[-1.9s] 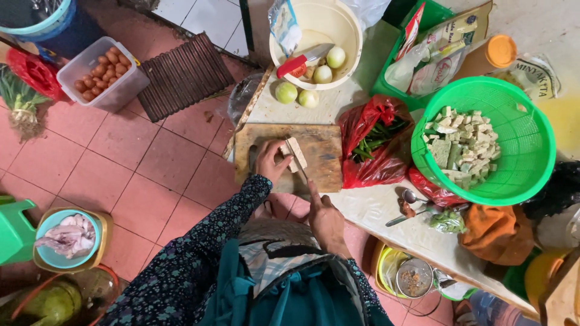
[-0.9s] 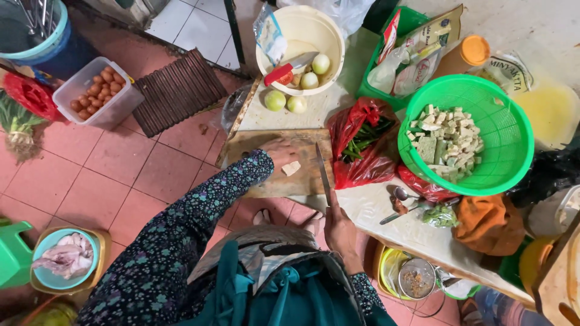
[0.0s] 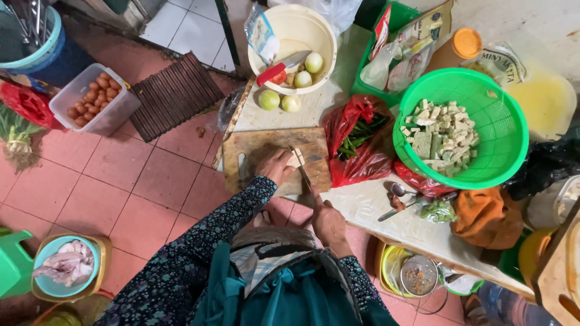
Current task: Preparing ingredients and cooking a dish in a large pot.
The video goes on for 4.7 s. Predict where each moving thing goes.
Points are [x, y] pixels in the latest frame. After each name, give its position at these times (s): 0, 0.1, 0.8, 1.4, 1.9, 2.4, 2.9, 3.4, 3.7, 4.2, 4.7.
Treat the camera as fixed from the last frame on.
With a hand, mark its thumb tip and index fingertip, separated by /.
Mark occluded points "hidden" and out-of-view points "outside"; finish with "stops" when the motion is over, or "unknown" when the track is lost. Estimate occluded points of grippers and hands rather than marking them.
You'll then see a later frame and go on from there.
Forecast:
large kitchen knife: [305, 177] [308, 176] [301, 176] [293, 177] [292, 180] [289, 183] [288, 185] [295, 185] [326, 175] [351, 186] [366, 174]
left hand: [294, 168]/[293, 154] [293, 169]/[291, 156] [288, 170]/[287, 156] [284, 170]/[282, 155] [282, 172]/[278, 155] [279, 172]/[275, 157] [277, 171]/[272, 159] [277, 174]/[272, 157] [283, 163]/[281, 143] [413, 130]/[417, 122] [422, 156]/[427, 130]
right hand: [321, 207]/[316, 182] [318, 207]/[316, 184] [317, 213]/[313, 187] [307, 217]/[305, 186] [306, 220]/[303, 188] [306, 221]/[300, 191] [305, 222]/[300, 193] [309, 214]/[307, 191] [333, 205]/[336, 182] [355, 211]/[360, 188] [373, 211]/[376, 183]

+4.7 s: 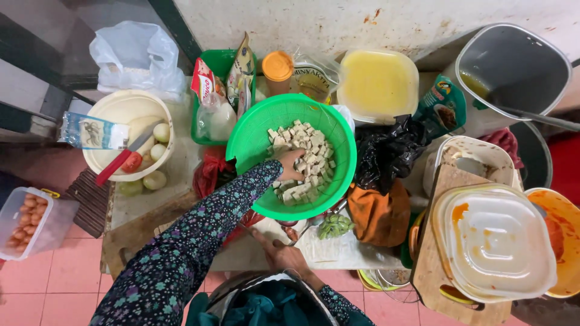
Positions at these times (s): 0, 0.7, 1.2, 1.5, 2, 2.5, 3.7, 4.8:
large kitchen knife: [246, 223] [242, 221] [243, 228] [243, 233] hidden hidden [178, 257] [174, 256]
whitish tempeh slab: hidden [293, 176] [305, 194] [299, 178] [306, 159] [263, 149] [159, 243] [165, 243]
left hand: [304, 177]/[303, 148] [282, 175]/[281, 165] [301, 206]/[304, 186] [290, 180]/[303, 166] [302, 172]/[299, 150] [269, 164]/[266, 137] [174, 256]/[144, 231] [165, 244]/[149, 234]
right hand: [269, 255]/[257, 228] [275, 253]/[261, 229] [272, 254]/[258, 231] [270, 258]/[255, 234] [245, 262]/[235, 243] [221, 268]/[219, 259] [195, 278]/[187, 258] [200, 284]/[183, 259]

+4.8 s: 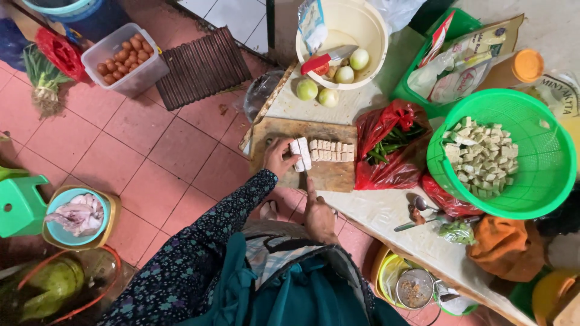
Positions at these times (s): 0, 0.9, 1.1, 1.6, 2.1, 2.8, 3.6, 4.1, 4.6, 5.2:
large kitchen knife: [306, 170] [320, 179] [312, 171] [312, 168] [309, 173] [303, 174] [301, 172] stops
left hand: [299, 155]/[293, 138] [291, 167]/[293, 144] [296, 168]/[296, 145] [297, 164]/[299, 149] [296, 165]/[297, 155] [292, 164]/[292, 155] [291, 165]/[288, 157] [290, 163]/[285, 154] [289, 167]/[284, 155] [288, 169]/[284, 157]
right hand: [314, 207]/[316, 177] [327, 219]/[333, 197] [323, 213]/[324, 189] [325, 205]/[323, 179] [325, 207]/[320, 180] [320, 209]/[314, 183] [318, 209]/[312, 184] [320, 213]/[314, 186] [319, 212]/[314, 187] [314, 209]/[313, 186]

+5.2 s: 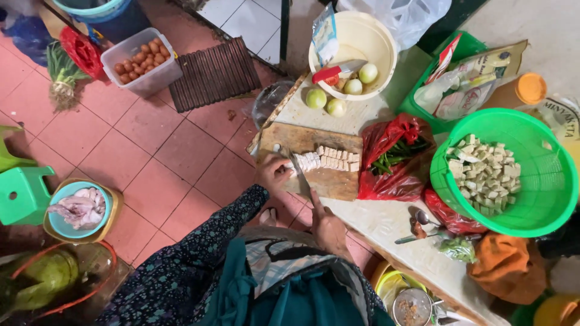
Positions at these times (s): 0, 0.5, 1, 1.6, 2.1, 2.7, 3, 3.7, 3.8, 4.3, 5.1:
large kitchen knife: [302, 178] [300, 181] [291, 187] [382, 170] [522, 199] outside outside [561, 228] [562, 227] [564, 218] [561, 209]
wooden cutting board: [310, 161] [310, 161] [305, 167] [389, 141] [322, 145] [309, 166] stops
green plastic colander: [504, 172] [504, 172] [504, 172] [504, 172] [504, 172] [504, 172] [498, 174] [488, 186] [496, 182] [505, 177] [498, 175]
beige tempeh slab: [338, 158] [338, 158] [336, 162] [472, 158] hidden hidden hidden hidden hidden hidden hidden
whitish tempeh slab: [305, 163] [306, 164] [296, 169] [382, 140] hidden hidden hidden hidden hidden hidden hidden
beige tempeh slab: hidden hidden hidden hidden hidden hidden hidden [469, 175] [463, 181] [504, 166] [501, 164]
left hand: [292, 174]/[289, 163] [292, 171]/[284, 162] [263, 178]/[268, 173] [330, 143]/[330, 129] [278, 149]/[275, 135] [352, 151]/[342, 134] [425, 177]/[423, 160] [414, 176]/[422, 153] [417, 176]/[425, 151] [457, 147]/[453, 136] [495, 166]/[493, 150]
right hand: [315, 215]/[315, 193] [312, 212]/[312, 190] [314, 227]/[311, 201] [385, 224]/[396, 192] [497, 235]/[527, 217] [527, 227]/outside [527, 225]/[536, 224] [500, 234]/[514, 232] [502, 234]/[518, 232] [505, 228]/[516, 226] [515, 225]/[524, 227]

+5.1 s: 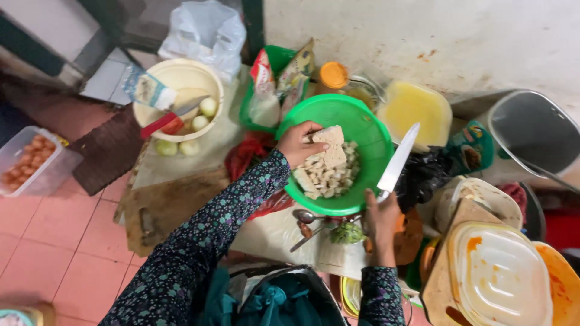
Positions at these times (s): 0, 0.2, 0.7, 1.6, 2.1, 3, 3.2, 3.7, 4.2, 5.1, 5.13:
large kitchen knife: [397, 163] [401, 163] [229, 205] [223, 230] [216, 225] [199, 219] [200, 216] [222, 216] [215, 216] [210, 217] [209, 216]
beige tempeh slab: [329, 145] [246, 155] [190, 206] [192, 207] [192, 206] [193, 206] [196, 205] [202, 209] [204, 205] stops
left hand: [324, 148]/[320, 135] [240, 159]/[238, 146] [190, 216]/[195, 190] [195, 223]/[189, 187] [198, 222]/[188, 188] [193, 210]/[184, 198] [193, 210]/[185, 198] [199, 218]/[208, 202] [206, 214]/[205, 199] [201, 214]/[202, 199] [200, 214]/[200, 199]
right hand: [370, 191]/[380, 189] [370, 198]/[388, 201] [229, 243]/[240, 235] [224, 260]/[234, 251] [223, 257]/[230, 244] [218, 258]/[209, 228] [220, 253]/[210, 227] [230, 256]/[232, 230] [232, 259]/[224, 230] [225, 253]/[221, 226] [224, 252]/[221, 226]

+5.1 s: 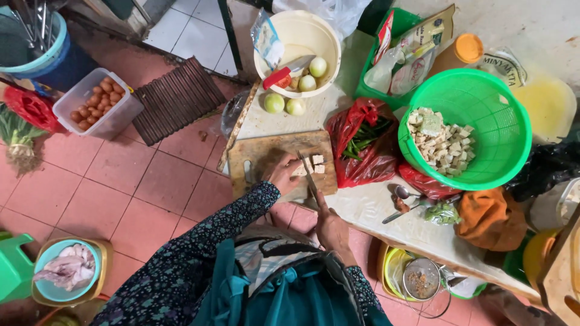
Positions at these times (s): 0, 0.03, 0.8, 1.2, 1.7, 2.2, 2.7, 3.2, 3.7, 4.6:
large kitchen knife: [310, 179] [309, 178] [301, 178] [298, 178] [296, 178] [300, 185] [282, 186] [432, 140] [489, 144] [509, 164]
wooden cutting board: [283, 166] [283, 166] [283, 166] [283, 166] [283, 166] [283, 166] [276, 171] [364, 117] [265, 164] [347, 151]
beige tempeh slab: [307, 166] [308, 165] [307, 166] [303, 166] [303, 164] [303, 169] [296, 167] [454, 119] hidden hidden
greenish tempeh slab: [430, 124] [430, 124] [430, 124] [430, 124] [430, 124] [430, 124] [430, 124] [430, 124] [430, 124] [419, 122]
left hand: [299, 176]/[300, 161] [298, 176]/[300, 161] [294, 177]/[292, 163] [290, 179]/[289, 164] [286, 177]/[285, 163] [278, 178]/[267, 159] [237, 196]/[238, 185] [300, 140]/[298, 122] [227, 189]/[226, 183] [404, 124]/[413, 119]
right hand: [322, 216]/[321, 190] [322, 215]/[322, 189] [311, 228]/[314, 193] [312, 228]/[313, 194] [313, 223]/[311, 193] [313, 218]/[313, 193] [302, 227]/[302, 197] [429, 189]/[448, 157] [477, 189]/[502, 162] [495, 204]/[522, 182]

